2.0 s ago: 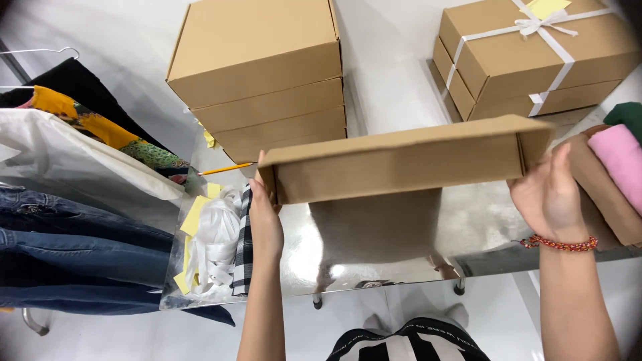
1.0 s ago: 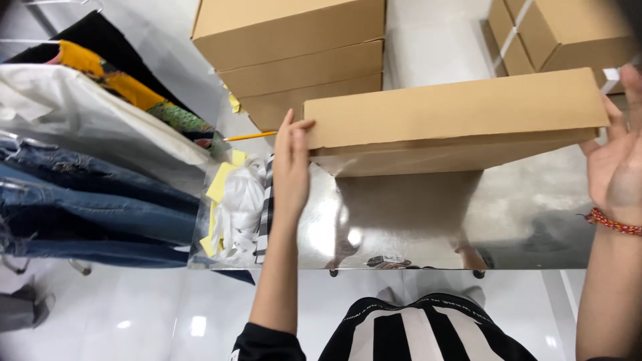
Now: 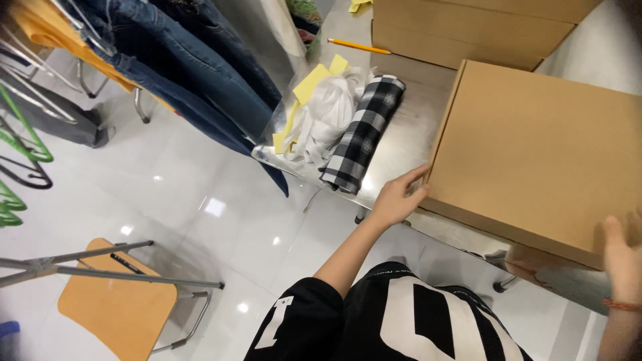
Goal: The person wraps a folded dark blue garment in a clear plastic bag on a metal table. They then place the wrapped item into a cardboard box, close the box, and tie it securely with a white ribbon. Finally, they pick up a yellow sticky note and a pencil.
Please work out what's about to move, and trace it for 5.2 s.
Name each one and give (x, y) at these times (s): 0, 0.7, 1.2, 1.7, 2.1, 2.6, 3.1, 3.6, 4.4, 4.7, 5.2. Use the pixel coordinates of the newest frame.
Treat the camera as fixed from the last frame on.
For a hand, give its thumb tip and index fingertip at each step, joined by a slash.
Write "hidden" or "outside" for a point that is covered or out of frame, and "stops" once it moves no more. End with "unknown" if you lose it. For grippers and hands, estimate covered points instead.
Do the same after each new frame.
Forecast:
flat brown cardboard box: (542, 160) (528, 167) stops
long white ribbon: hidden (324, 99) (221, 108) outside outside outside outside outside outside outside outside
left hand: (425, 185)/(428, 164) (330, 107)/(335, 109) (182, 123)/(190, 95) outside outside outside outside outside outside outside outside

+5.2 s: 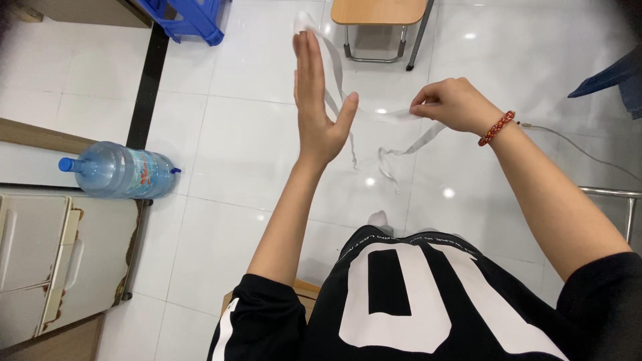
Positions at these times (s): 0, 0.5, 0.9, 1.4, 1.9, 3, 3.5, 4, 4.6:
long white ribbon: (376, 116) (373, 111) (425, 105) outside outside outside outside outside outside
left hand: (353, 91)/(309, 39) (334, 74)/(342, 62) (423, 97)/(415, 115) (593, 149)/(567, 147) outside outside outside outside outside
right hand: (414, 108)/(415, 115) (385, 104)/(387, 110) (435, 111)/(435, 108) outside outside outside outside outside outside

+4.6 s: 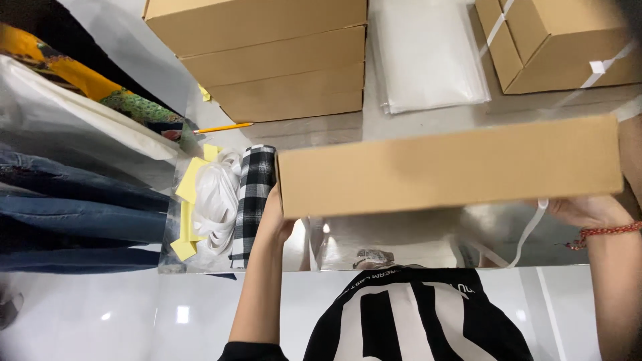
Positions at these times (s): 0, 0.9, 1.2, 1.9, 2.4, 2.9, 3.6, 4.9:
flat brown cardboard box: (446, 168) (434, 131) stops
long white ribbon: (530, 229) (503, 218) (457, 197) (401, 194) (410, 195) (416, 205) (406, 206) (410, 170)
left hand: (293, 185)/(301, 179) (303, 193)/(307, 188) (351, 202)/(354, 197) (410, 193)/(399, 219) (421, 186)/(414, 219) (422, 206)/(421, 196) (396, 218)/(394, 218) unknown
right hand: (544, 171)/(530, 171) (521, 172)/(518, 179) (469, 181)/(463, 188) (403, 194)/(403, 193) (413, 196)/(406, 200) (414, 206)/(415, 204) (415, 209)/(420, 202) (421, 197)/(430, 212)

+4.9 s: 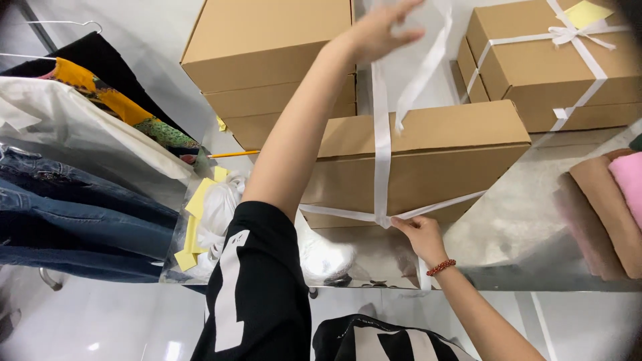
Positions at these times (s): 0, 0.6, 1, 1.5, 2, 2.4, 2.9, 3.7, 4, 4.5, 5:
flat brown cardboard box: (406, 162) (406, 162) (406, 162) (406, 162) (406, 162) (406, 162) (397, 165) (395, 166) (397, 186) (417, 247) (424, 206)
long white ribbon: (382, 196) (377, 210) (383, 212) (384, 212) (375, 202) (374, 198) (374, 205) (372, 207) (355, 230) (437, 142) (422, 184)
right hand: (391, 220)/(400, 234) (387, 219)/(393, 222) (389, 220)/(390, 228) (393, 231)/(388, 243) (369, 218)/(363, 223) (366, 212)/(360, 221) (367, 214)/(361, 222) (371, 231)/(367, 236) (415, 215)/(415, 223) (456, 93)/(449, 97) (478, 88)/(465, 84)

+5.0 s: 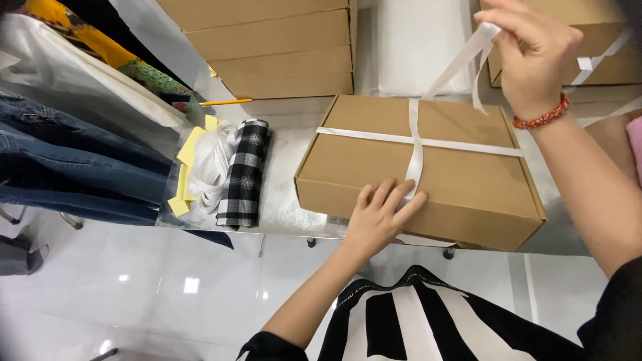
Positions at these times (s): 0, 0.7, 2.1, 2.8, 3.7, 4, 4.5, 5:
flat brown cardboard box: (419, 165) (423, 153) stops
left hand: (388, 201)/(420, 193) (420, 194)/(425, 176) (405, 164)/(397, 145) (409, 166)/(406, 149) (408, 166)/(413, 164) (412, 164)/(416, 163) (410, 165)/(414, 164) (417, 159)/(419, 150)
right hand: (496, 24)/(479, 18) (426, 259)/(410, 253) outside (437, 88)/(431, 81) (438, 93)/(432, 86) (435, 149)/(425, 155) (428, 231)/(424, 239) (477, 77)/(464, 85)

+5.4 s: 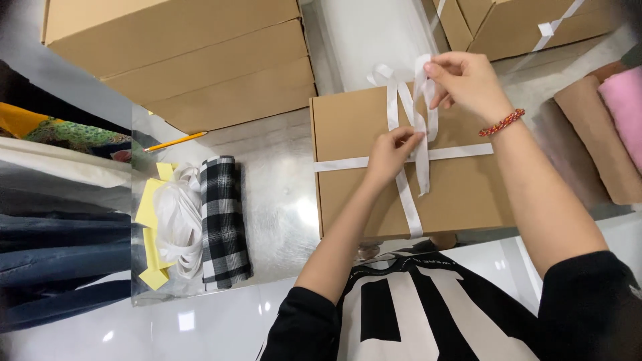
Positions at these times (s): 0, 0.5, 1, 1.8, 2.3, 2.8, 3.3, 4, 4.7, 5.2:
long white ribbon: (419, 150) (404, 152) (403, 154) (415, 156) (421, 162) (427, 164) (423, 170) (402, 166) (382, 166) (386, 170)
left hand: (422, 134)/(423, 140) (410, 96)/(410, 94) (398, 146)/(396, 139) (414, 176)/(408, 173) (405, 196)/(399, 177) (414, 200)/(394, 175) (415, 201)/(395, 174) (395, 195)/(375, 171) (391, 180)/(393, 179) (398, 248)/(397, 245)
right hand: (422, 69)/(421, 75) (405, 125)/(409, 120) (406, 135)/(410, 131) (426, 156)/(418, 131) (431, 212)/(422, 217) (444, 266)/(431, 273) (451, 326)/(441, 325) (411, 176)/(405, 166) (401, 220)/(390, 231) (378, 130)/(376, 127)

